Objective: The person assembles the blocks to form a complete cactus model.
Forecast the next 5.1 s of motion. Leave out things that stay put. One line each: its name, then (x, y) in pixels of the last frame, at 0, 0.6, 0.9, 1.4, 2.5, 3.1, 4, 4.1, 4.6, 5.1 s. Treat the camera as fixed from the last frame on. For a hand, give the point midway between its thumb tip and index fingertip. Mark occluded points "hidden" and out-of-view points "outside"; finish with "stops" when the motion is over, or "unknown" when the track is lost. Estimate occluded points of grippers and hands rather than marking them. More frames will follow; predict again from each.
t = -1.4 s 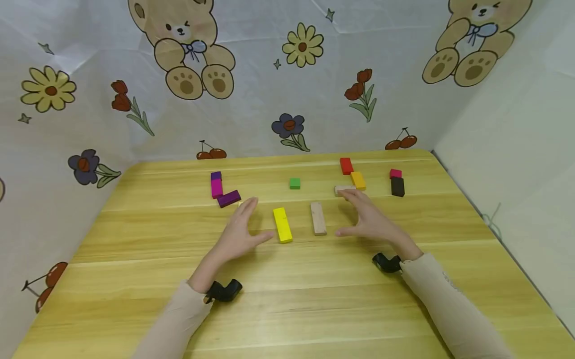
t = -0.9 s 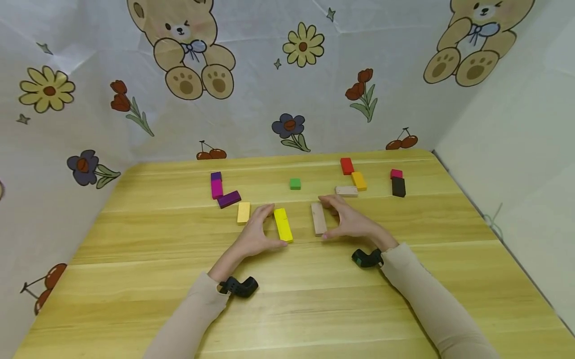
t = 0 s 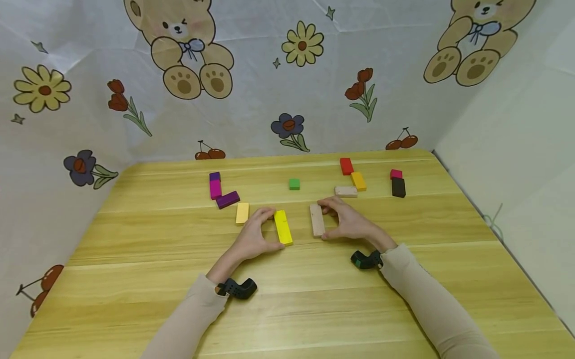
long bright yellow block: (283, 227) (298, 254) (302, 263) stops
long natural wood block: (317, 220) (311, 215) (302, 217) (298, 221) stops
left hand: (284, 228) (298, 255) (303, 263) (303, 264) (303, 264) (303, 263) (307, 248) stops
right hand: (322, 220) (317, 216) (307, 217) (303, 220) (302, 222) (302, 223) (305, 183) (303, 181) (299, 183) (302, 193)

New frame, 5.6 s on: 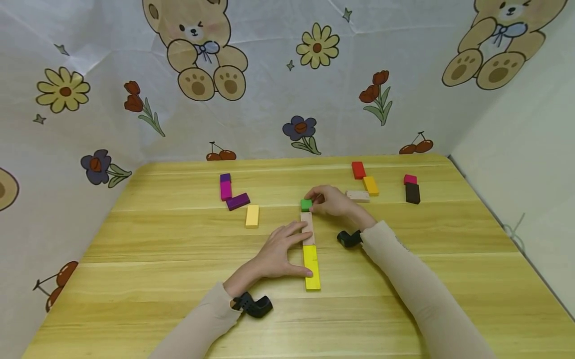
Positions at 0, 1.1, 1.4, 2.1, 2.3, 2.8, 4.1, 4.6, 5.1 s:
short natural wood block: (358, 195) (358, 195) (358, 195) (358, 195) (358, 195) (357, 195) (330, 213) (326, 220) (325, 223)
right hand: (311, 205) (311, 206) (325, 201) (372, 197) (372, 198) (369, 197) (343, 214) (338, 220) (337, 223)

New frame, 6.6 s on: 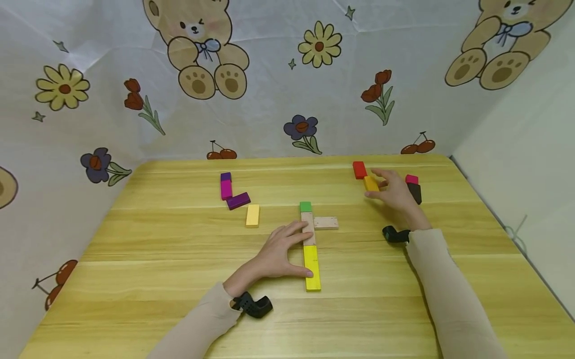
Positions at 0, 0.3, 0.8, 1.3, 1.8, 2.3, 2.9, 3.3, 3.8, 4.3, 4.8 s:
orange block: (371, 184) (370, 185) (366, 185) (364, 186) (347, 189) (333, 200) (332, 205) stops
right hand: (373, 182) (374, 185) (375, 186) (373, 186) (355, 189) (341, 200) (340, 206) (340, 207) (344, 199) (366, 169) (363, 169)

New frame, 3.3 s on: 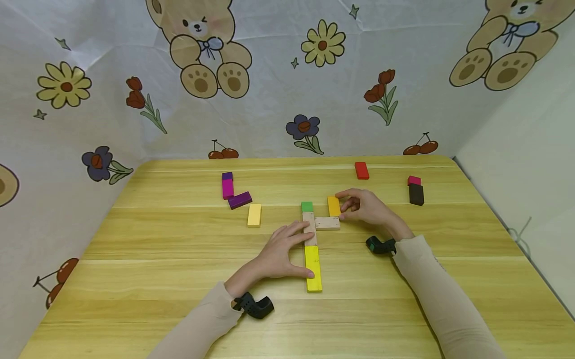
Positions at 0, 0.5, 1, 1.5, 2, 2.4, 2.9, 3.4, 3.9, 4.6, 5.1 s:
red block: (362, 170) (362, 170) (362, 170) (359, 170) (354, 172) (340, 179) (334, 185) (332, 187) stops
right hand: (342, 207) (347, 200) (369, 169) (366, 170) (362, 172) (348, 179) (341, 185) stops

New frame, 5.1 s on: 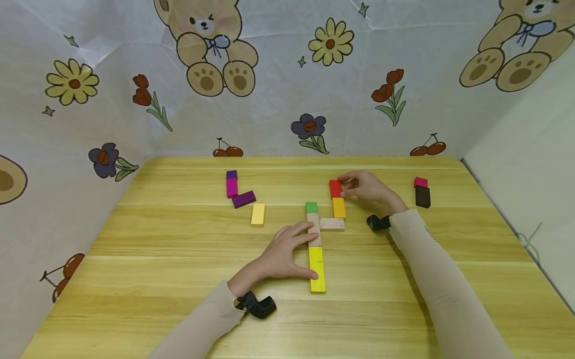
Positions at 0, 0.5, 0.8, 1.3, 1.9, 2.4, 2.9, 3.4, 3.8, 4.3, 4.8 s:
short pale yellow block: (258, 214) (258, 214) (258, 214) (258, 214) (258, 214) (258, 214) (259, 215) (265, 205) (298, 189) (311, 189) (311, 191)
right hand: (344, 187) (347, 184) (344, 200) (341, 209) unknown

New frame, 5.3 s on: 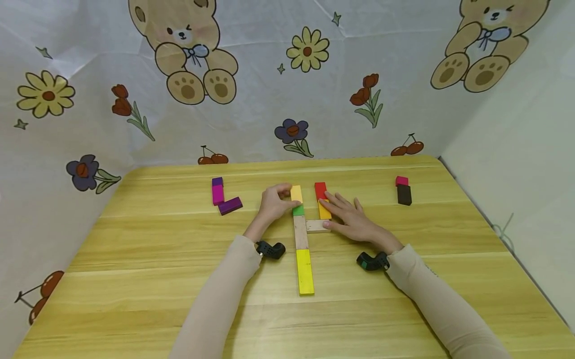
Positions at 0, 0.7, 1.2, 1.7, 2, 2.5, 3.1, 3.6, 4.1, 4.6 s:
left hand: (300, 195) (300, 196) (300, 196) (301, 197) (303, 214) (307, 245) unknown

